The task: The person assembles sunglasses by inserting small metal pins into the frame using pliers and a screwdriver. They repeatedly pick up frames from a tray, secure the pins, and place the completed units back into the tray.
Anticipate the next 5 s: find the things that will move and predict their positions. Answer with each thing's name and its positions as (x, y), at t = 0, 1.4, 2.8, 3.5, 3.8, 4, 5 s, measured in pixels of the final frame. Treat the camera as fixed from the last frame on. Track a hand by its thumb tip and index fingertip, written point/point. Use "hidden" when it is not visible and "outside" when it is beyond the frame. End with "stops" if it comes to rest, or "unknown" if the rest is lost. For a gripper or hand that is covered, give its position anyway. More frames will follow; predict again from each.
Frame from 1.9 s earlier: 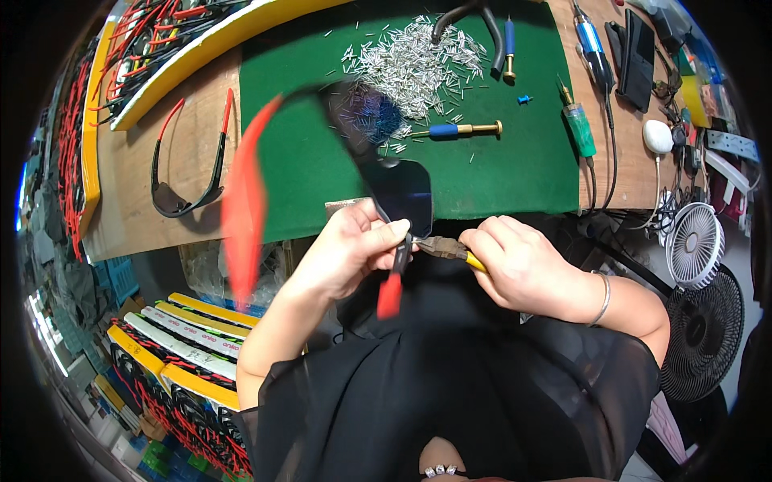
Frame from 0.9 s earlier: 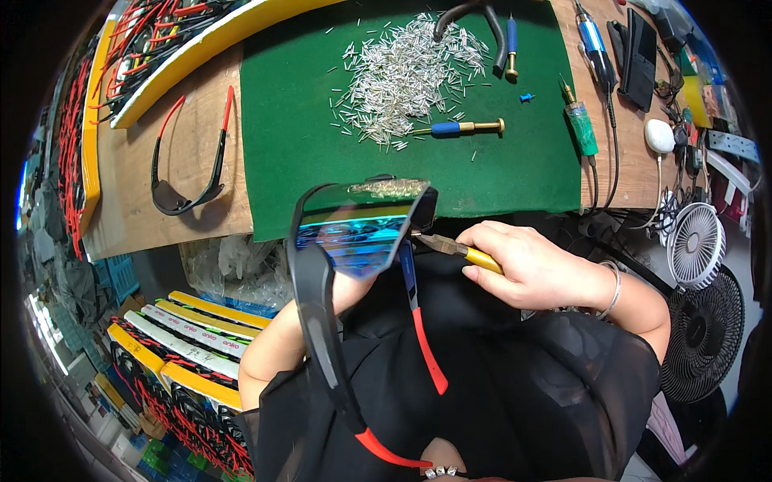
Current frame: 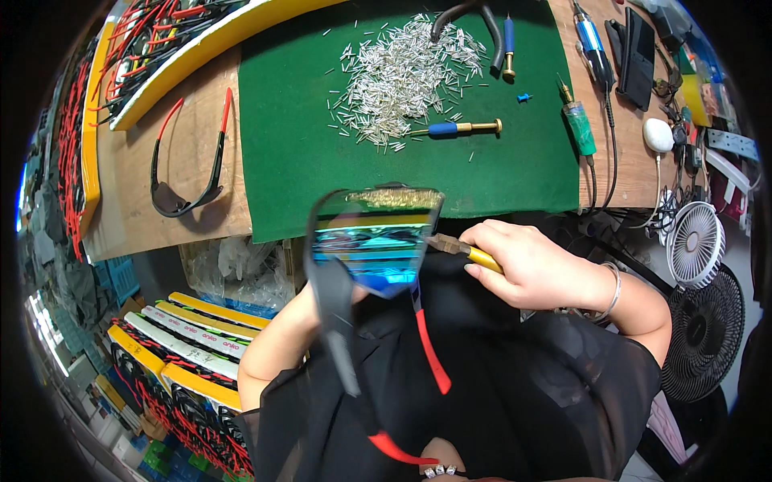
black sunglasses with mirrored lens and red tips: (372, 239) (370, 162) (416, 282) (408, 278) (372, 160) (359, 190) (320, 182)
yellow-handled pliers: (473, 253) (465, 257) (487, 259) (485, 258) (465, 258) stops
left hand: (401, 234)/(402, 211) (409, 222)/(408, 223) (402, 251)/(394, 217) (417, 259)/(405, 217) (405, 223)/(408, 219) (406, 218)/(406, 209) (370, 214)/(369, 203)

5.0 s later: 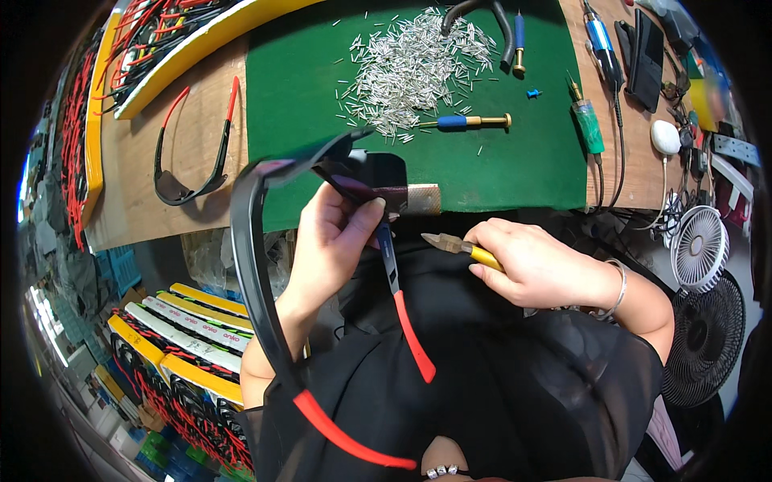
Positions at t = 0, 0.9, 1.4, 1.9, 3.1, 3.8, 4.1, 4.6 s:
black sunglasses with mirrored lens and red tips: (326, 171) (395, 272) (368, 149) (346, 184) (390, 288) (347, 193) (385, 240) (359, 188)
left hand: (375, 205)/(375, 193) (400, 256)/(396, 218) (404, 219)/(409, 214) (402, 217)/(404, 207) (402, 211)/(399, 202) (395, 220)/(398, 204) (390, 222)/(396, 207) (403, 212)/(407, 205)

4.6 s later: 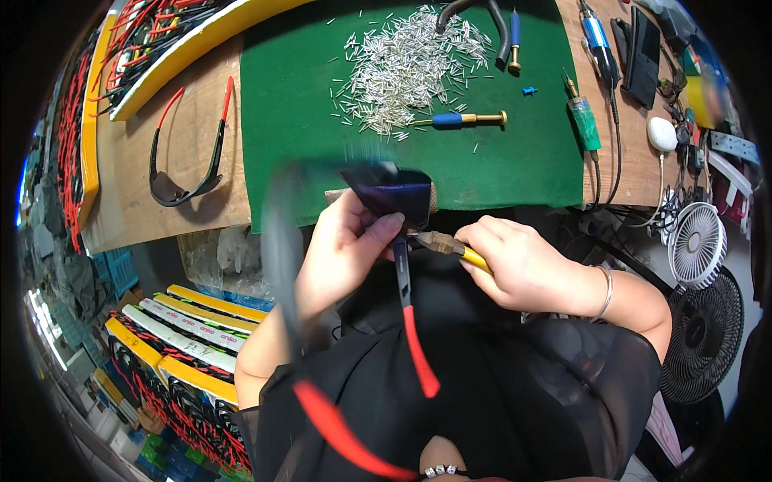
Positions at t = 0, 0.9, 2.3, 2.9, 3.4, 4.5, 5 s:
black sunglasses with mirrored lens and red tips: (356, 187) (365, 258) (346, 164) (356, 154) (348, 169) (361, 160) (362, 158)
left hand: (400, 211)/(404, 204) (398, 219)/(402, 204) (392, 213)/(394, 204) (396, 215)/(397, 206) (393, 216)/(394, 202) (404, 213)/(397, 218) (402, 217)/(401, 214)

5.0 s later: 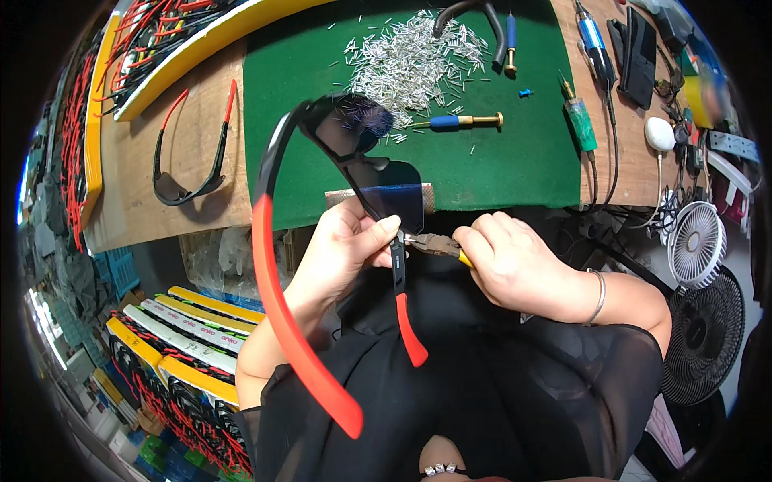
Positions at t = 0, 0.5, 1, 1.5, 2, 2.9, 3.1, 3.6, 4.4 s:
black sunglasses with mirrored lens and red tips: (359, 160) (356, 163) (359, 165) (354, 175) (354, 178) (353, 222) (353, 230) (356, 167) (340, 214)
left hand: (399, 217)/(398, 215) (397, 216)/(397, 216) (398, 221)/(399, 211) (394, 223)/(395, 208) (394, 223)/(396, 207) (390, 228)/(393, 213) (386, 228)/(387, 216) (392, 225)/(396, 224) (391, 223)/(394, 217)
right hand: (467, 262)/(467, 242) (470, 261)/(468, 245) (462, 275)/(458, 257) (457, 287)/(456, 273) (455, 283)/(456, 279) (460, 284)/(455, 263) (458, 282)/(453, 264) (473, 263)/(464, 241) (464, 276)/(455, 256)

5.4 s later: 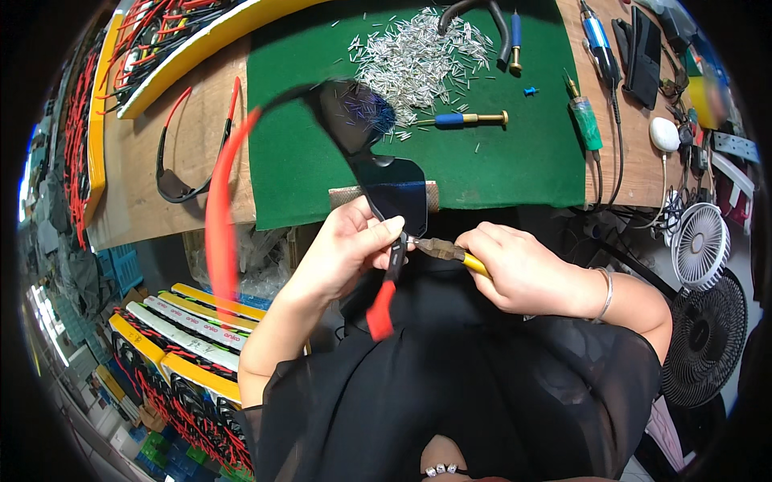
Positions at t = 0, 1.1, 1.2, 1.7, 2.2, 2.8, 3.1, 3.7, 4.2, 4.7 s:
black sunglasses with mirrored lens and red tips: (368, 159) (329, 157) (331, 153) (368, 136) (371, 161) (473, 172) (448, 164) (446, 155) (360, 188) (355, 179)
yellow-handled pliers: (466, 259) (476, 253) (495, 255) (651, 206) (639, 175) (644, 191) stops
green-handled corded tool with brass tip: (585, 119) (585, 119) (585, 119) (585, 119) (585, 119) (585, 119) (585, 119) (585, 119) (584, 112) (569, 130)
left hand: (401, 218)/(402, 217) (373, 202)/(377, 195) (383, 206)/(390, 197) (429, 221)/(433, 216) (432, 236)/(440, 217) (442, 247)/(452, 224) (428, 238)/(448, 220) (445, 210)/(460, 210) (417, 202)/(437, 214) (410, 188)/(433, 198)
right hand: (474, 271)/(464, 248) (486, 265)/(478, 243) (507, 270)/(500, 246) (644, 208)/(654, 197) (632, 183)/(662, 170) (471, 190)/(464, 184) (457, 191)/(454, 192) (465, 164)/(461, 162) (575, 135)/(583, 107) (543, 136)/(548, 111)

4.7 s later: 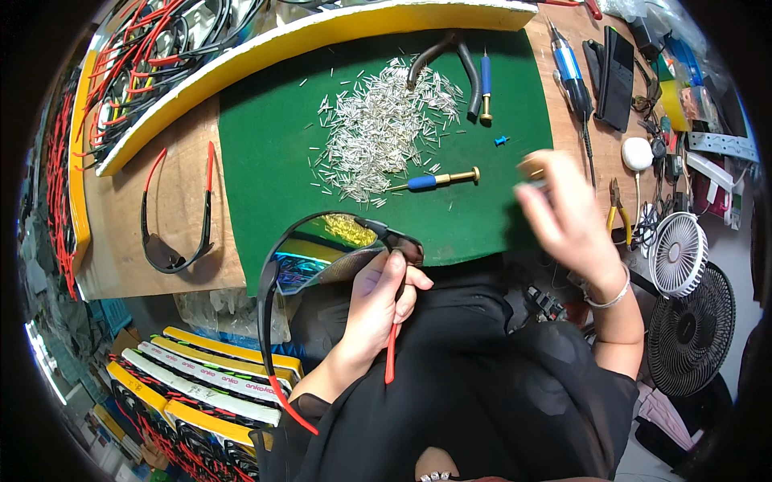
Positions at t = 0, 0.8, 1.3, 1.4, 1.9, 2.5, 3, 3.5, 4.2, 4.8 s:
black sunglasses with mirrored lens and red tips: (338, 245) (358, 249) (393, 252) (372, 250) (367, 249) (358, 217) (372, 224) (376, 221) (375, 225) (360, 194)
green-handled corded tool with brass tip: (543, 181) (458, 198) (486, 197) (488, 197) (501, 197) (503, 272) (477, 267) (474, 263) hidden hidden
left hand: (390, 251)/(412, 256) (396, 255)/(410, 258) (421, 267)/(436, 275) (422, 265)/(439, 273) (420, 265)/(439, 270) (407, 247)/(429, 258) (412, 244)/(431, 265) (412, 247)/(435, 265) (408, 243)/(426, 275) (397, 234)/(418, 246)
right hand: (517, 191)/(522, 166) (450, 212)/(450, 167) (489, 213)/(482, 178) (485, 214)/(476, 181) (483, 208)/(472, 176) (502, 282)/(460, 257) (478, 275)/(449, 256) (472, 269)/(449, 252) (458, 272)/(439, 245) (483, 258)/(460, 227)

